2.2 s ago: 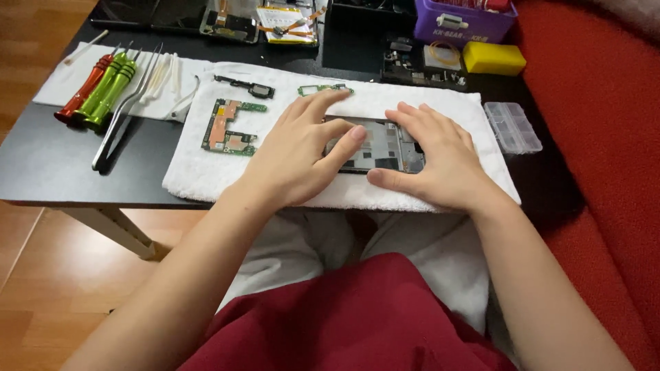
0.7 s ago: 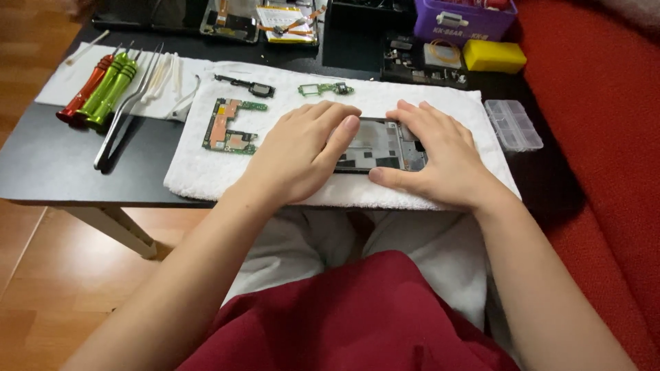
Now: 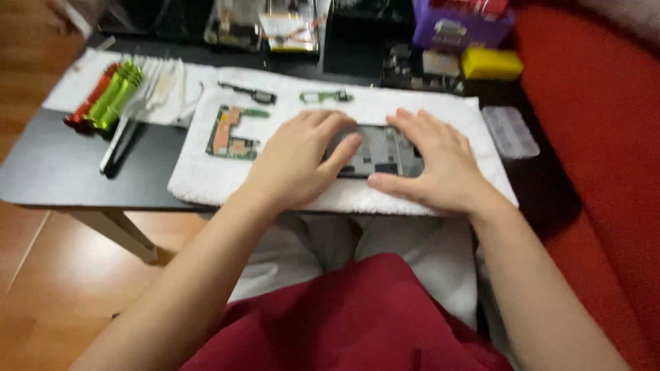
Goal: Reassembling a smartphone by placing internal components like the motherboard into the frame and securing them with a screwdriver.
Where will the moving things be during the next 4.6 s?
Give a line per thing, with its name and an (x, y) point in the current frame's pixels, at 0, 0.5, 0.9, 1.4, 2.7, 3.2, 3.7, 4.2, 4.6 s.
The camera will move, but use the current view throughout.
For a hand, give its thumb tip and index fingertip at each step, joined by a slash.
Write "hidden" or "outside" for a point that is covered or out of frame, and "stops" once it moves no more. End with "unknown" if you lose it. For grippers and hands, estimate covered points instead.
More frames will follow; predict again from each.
left hand: (356, 139)/(354, 125) (356, 143)/(354, 124) (356, 146)/(354, 117) (354, 142)/(352, 111) (358, 139)/(349, 115) (338, 122)/(337, 98) (174, 96)/(178, 101) (189, 111)/(190, 123) (184, 110)/(171, 125)
right hand: (373, 181)/(386, 117) (373, 179)/(386, 117) (373, 179)/(385, 120) (369, 177)/(385, 116) (400, 109)/(412, 66) (371, 123)/(373, 97) stops

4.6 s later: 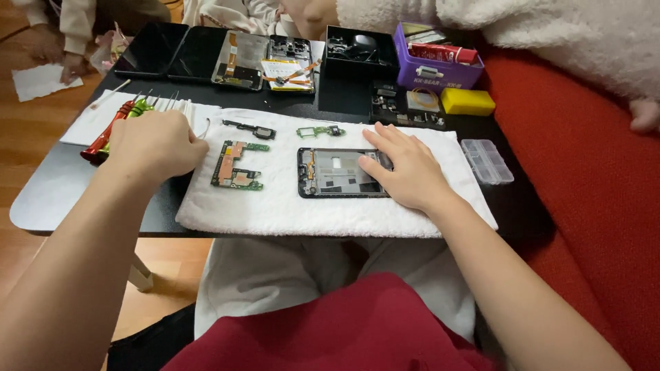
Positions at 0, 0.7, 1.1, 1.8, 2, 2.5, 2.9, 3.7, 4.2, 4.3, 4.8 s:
white cotton swab: hidden hidden (184, 114) (195, 101) (187, 101) (198, 98) hidden hidden (336, 155) (337, 153) (414, 139)
left hand: (191, 146)/(179, 159) (196, 125)/(180, 150) (169, 120)/(176, 145) (177, 117)/(191, 144) (171, 121)/(190, 142) (184, 119)/(192, 138) (294, 150)/(301, 149) (308, 109)/(328, 118) (227, 96)/(290, 82) (240, 104)/(292, 89) (272, 112)/(325, 104)
right hand: (363, 159)/(364, 134) (363, 159)/(363, 134) (364, 159)/(364, 134) (364, 158)/(364, 135) (364, 159)/(364, 136) (364, 158)/(364, 136) (303, 166)/(270, 116) (363, 129)/(363, 131) (336, 157)/(336, 161) (337, 155)/(335, 160) (409, 141)/(405, 142)

